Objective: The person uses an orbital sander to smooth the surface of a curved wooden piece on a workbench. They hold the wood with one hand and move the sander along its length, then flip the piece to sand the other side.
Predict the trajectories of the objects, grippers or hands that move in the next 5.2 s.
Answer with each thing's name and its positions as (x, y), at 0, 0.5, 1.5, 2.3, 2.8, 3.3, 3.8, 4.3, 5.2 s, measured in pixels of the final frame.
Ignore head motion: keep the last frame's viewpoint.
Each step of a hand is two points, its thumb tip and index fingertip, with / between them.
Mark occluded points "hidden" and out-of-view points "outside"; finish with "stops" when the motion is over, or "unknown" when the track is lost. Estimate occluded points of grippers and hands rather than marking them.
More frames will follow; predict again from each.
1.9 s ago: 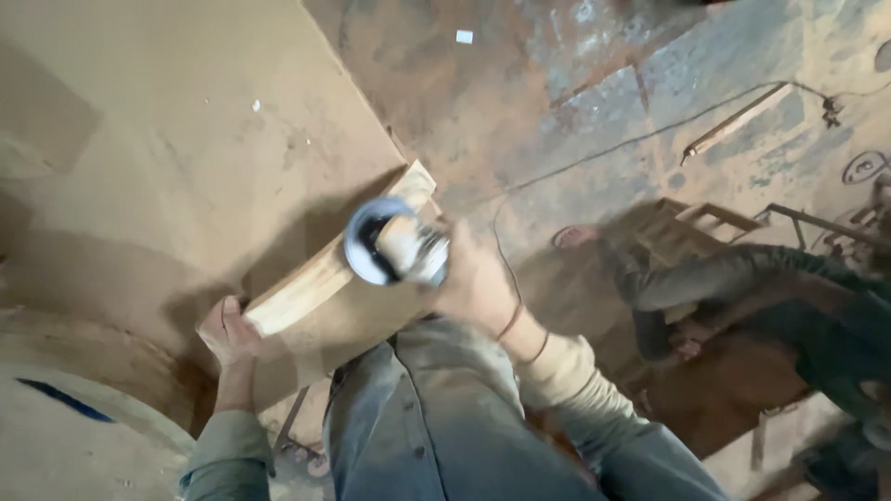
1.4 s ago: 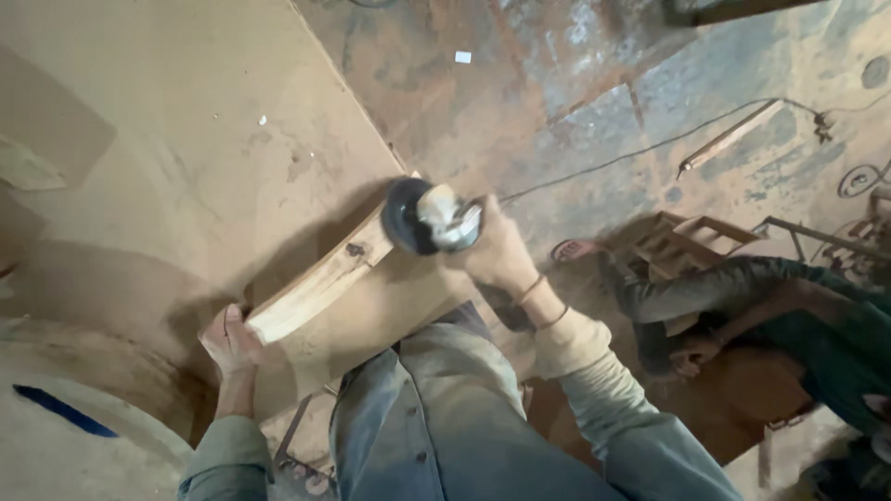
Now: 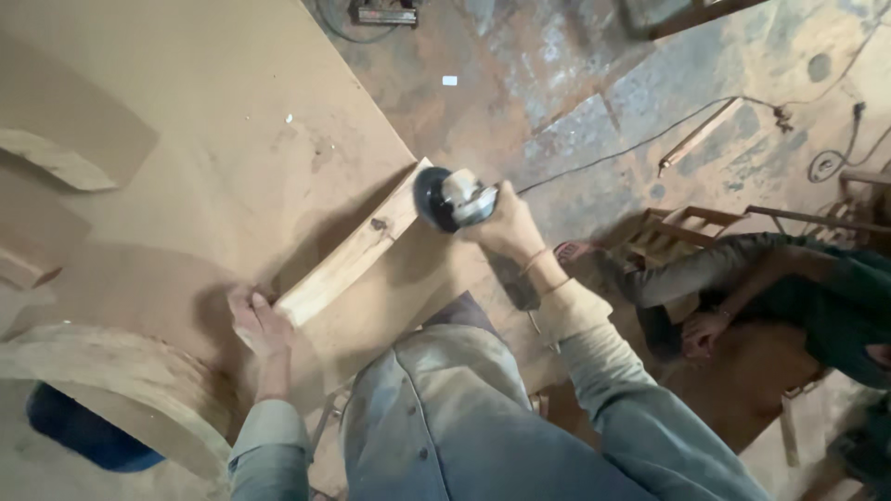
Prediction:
handheld disc sander: (455, 200) (428, 217) (457, 178) (379, 259) (470, 181) (433, 215) (385, 285) (526, 216) (585, 211)
pale curved wooden piece with a knot: (358, 248) (354, 245) (351, 259) (343, 252) (351, 257) (352, 253) (340, 271) (310, 235) (325, 249)
left hand: (256, 293)/(251, 282) (250, 287)/(246, 276) (248, 301)/(249, 288) (260, 285)/(255, 270) (251, 304)/(248, 287) (259, 287)/(255, 277) (265, 281)/(266, 268) (255, 275)/(286, 292) (436, 153)/(435, 144)
right hand: (460, 230)/(491, 193) (440, 254)/(473, 213) (461, 202)/(461, 184) (392, 291)/(412, 247) (469, 203)/(491, 182) (433, 251)/(469, 209) (410, 317)/(419, 274) (518, 246)/(555, 215) (567, 242)/(609, 213)

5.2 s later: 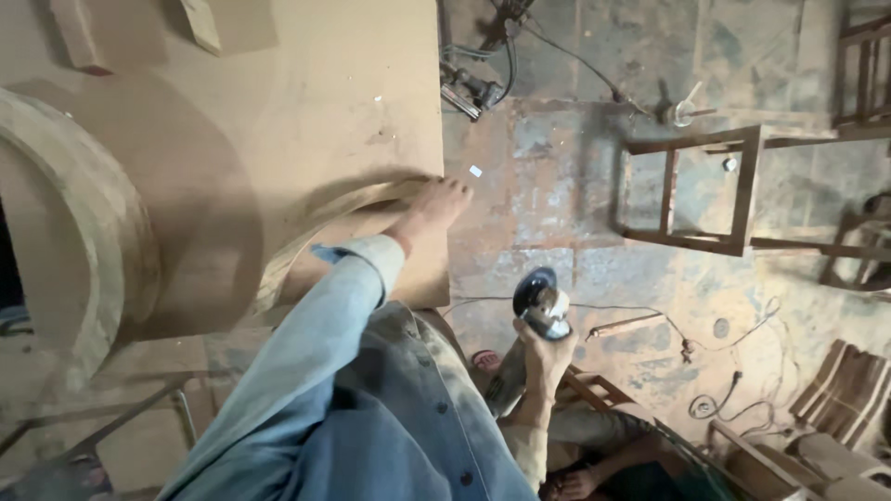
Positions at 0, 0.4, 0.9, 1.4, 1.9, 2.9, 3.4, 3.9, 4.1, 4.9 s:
handheld disc sander: (543, 306) (543, 327) (466, 266) (427, 239) (428, 240) (411, 239) (416, 235) (417, 235) (417, 235) (411, 239)
pale curved wooden piece with a knot: (334, 212) (334, 222) (329, 207) (325, 211) (333, 211) (250, 260) (273, 239) (81, 221) (23, 234) (81, 229)
left hand: (465, 197)/(468, 191) (406, 179)/(410, 161) (316, 238)/(291, 233) (309, 229)/(327, 247) (328, 265)/(303, 237) (315, 140)/(302, 127) (276, 258)/(257, 243) (130, 273)/(105, 273) (60, 248)/(37, 257) (142, 238)/(85, 236)
right hand: (519, 321)/(558, 319) (521, 340)/(559, 334) (448, 290)/(486, 270) (407, 258)/(450, 236) (405, 260)/(452, 237) (381, 250)/(442, 221) (392, 259)/(445, 228) (396, 258)/(448, 229) (394, 259)/(447, 232) (386, 262)/(442, 232)

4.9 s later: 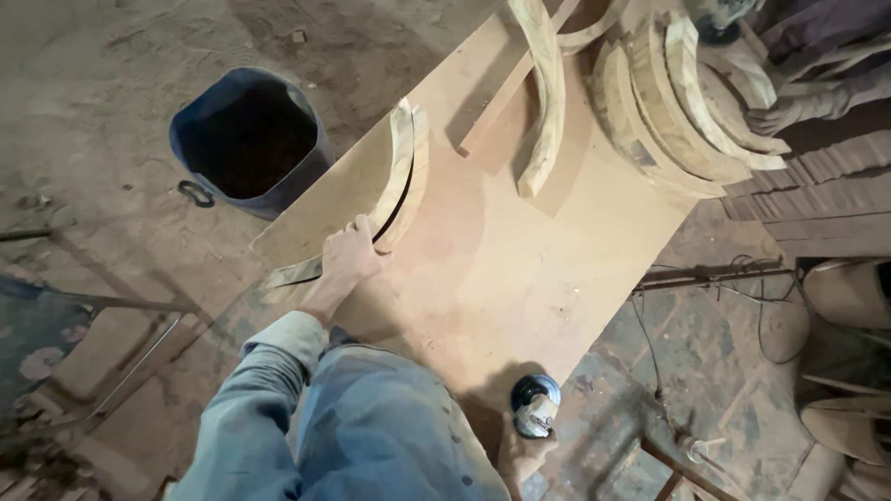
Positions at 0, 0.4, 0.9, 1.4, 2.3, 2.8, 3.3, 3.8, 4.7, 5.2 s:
handheld disc sander: (535, 406) (535, 406) (539, 398) (543, 407) (539, 408) (537, 407) (542, 398) (552, 352) stops
pale curved wooden piece: (551, 84) (551, 84) (553, 91) (549, 227) (451, 249) (349, 202) (375, 193) (372, 198) (367, 205) (367, 205)
tan curved wooden piece: (633, 146) (633, 146) (633, 146) (633, 146) (633, 146) (633, 146) (633, 146) (633, 146) (538, 257) (506, 280)
left hand: (393, 255)/(364, 224) (446, 258)/(431, 223) (563, 180)/(549, 142) (482, 288)/(495, 265) (434, 283)/(425, 275) (353, 217)/(345, 210) (378, 195)/(361, 187) (611, 194)/(624, 173) (528, 277)/(532, 252) (453, 313)/(451, 301)
right hand: (506, 406)/(559, 421) (507, 402)/(556, 419) (529, 376)/(579, 397) (522, 396)/(567, 416) (512, 408)/(560, 423) (510, 406)/(559, 424) (518, 399)/(563, 414) (532, 363)/(570, 363) stops

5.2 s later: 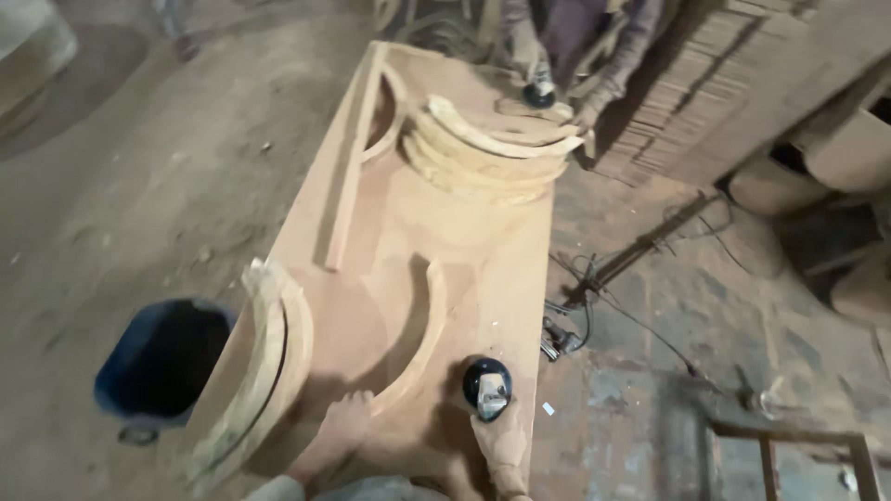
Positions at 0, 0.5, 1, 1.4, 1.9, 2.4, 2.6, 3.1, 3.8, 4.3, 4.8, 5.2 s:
handheld disc sander: (489, 388) (488, 388) (488, 389) (554, 499) outside outside outside outside outside (428, 443) (505, 432) (428, 417)
tan curved wooden piece: (423, 352) (425, 369) (424, 372) (421, 388) (416, 396) (438, 398) (439, 404) (430, 389) (441, 416) (406, 436) (425, 430) (444, 421)
left hand: (374, 411)/(369, 400) (396, 451)/(383, 430) (380, 444)/(381, 444) (338, 448)/(331, 425) (337, 452)/(332, 426) (437, 489)/(428, 492) (463, 352)/(447, 347) (475, 319)/(464, 305) (374, 449)/(370, 415) (348, 458)/(349, 429) (357, 444)/(357, 423) (365, 436)/(366, 408)
right hand: (472, 412)/(510, 389) (470, 406)/(506, 383) (474, 413)/(509, 386) outside outside outside outside outside outside (416, 475)/(452, 439) (498, 453)/(531, 434) (416, 449)/(454, 425)

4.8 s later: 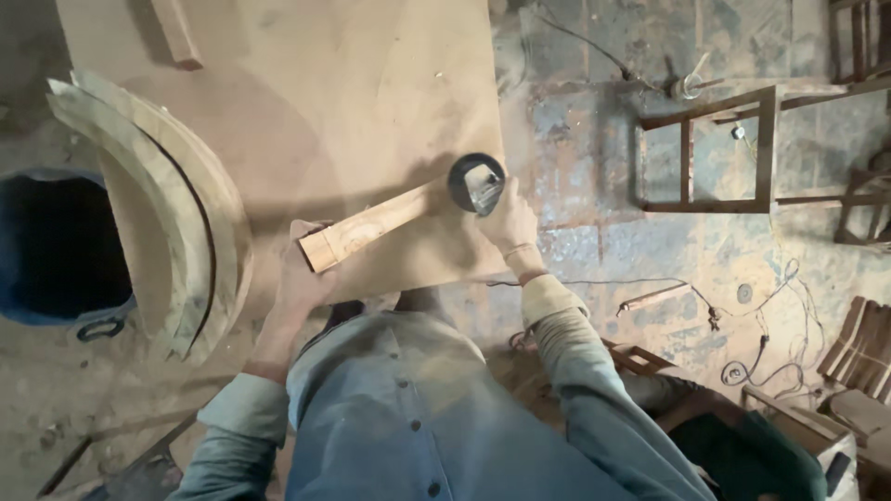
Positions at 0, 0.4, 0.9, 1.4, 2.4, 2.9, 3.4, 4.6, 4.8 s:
handheld disc sander: (479, 185) (398, 198) (494, 176) (424, 187) (504, 188) (511, 177) (483, 176) (417, 187) (471, 186)
tan curved wooden piece: (397, 212) (415, 196) (412, 193) (401, 194) (444, 197) (444, 188) (426, 192) (398, 190) (419, 185)
left hand: (335, 250)/(324, 231) (339, 240)/(327, 213) (339, 221)/(330, 194) (356, 214)/(341, 187) (385, 230)/(367, 200) (375, 213)/(362, 181) (367, 211)/(354, 180) (360, 203)/(341, 176) (359, 199)/(342, 171)
right hand: (477, 206)/(505, 178) (397, 232)/(427, 197) (486, 202)/(519, 178) (425, 219)/(453, 190) (498, 213)/(531, 191) (509, 198)/(541, 180) (474, 201)/(509, 178) (415, 221)/(442, 192) (465, 213)/(497, 182)

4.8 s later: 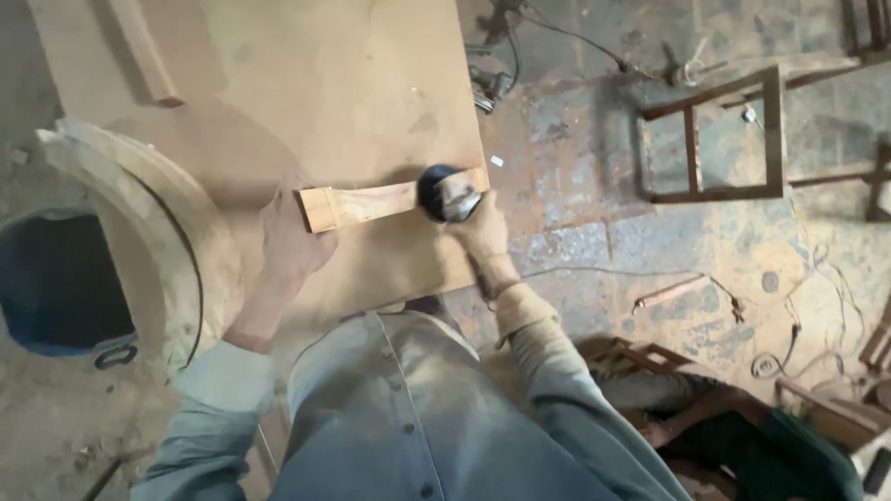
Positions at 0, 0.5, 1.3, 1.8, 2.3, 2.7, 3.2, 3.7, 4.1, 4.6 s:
handheld disc sander: (450, 195) (402, 202) (396, 201) (462, 186) (463, 191) (512, 175) (399, 208) (490, 187) (489, 187) (423, 189)
tan curved wooden piece: (390, 199) (368, 207) (366, 208) (394, 201) (391, 197) (407, 194) (393, 197) (407, 193) (404, 192) (389, 197)
right hand: (446, 222)/(476, 189) (400, 236)/(429, 205) (401, 235)/(430, 199) (454, 212)/(496, 186) (463, 217)/(495, 189) (494, 197)/(543, 177) (404, 244)/(423, 205) (487, 212)/(517, 192) (478, 212)/(511, 189) (416, 221)/(447, 191)

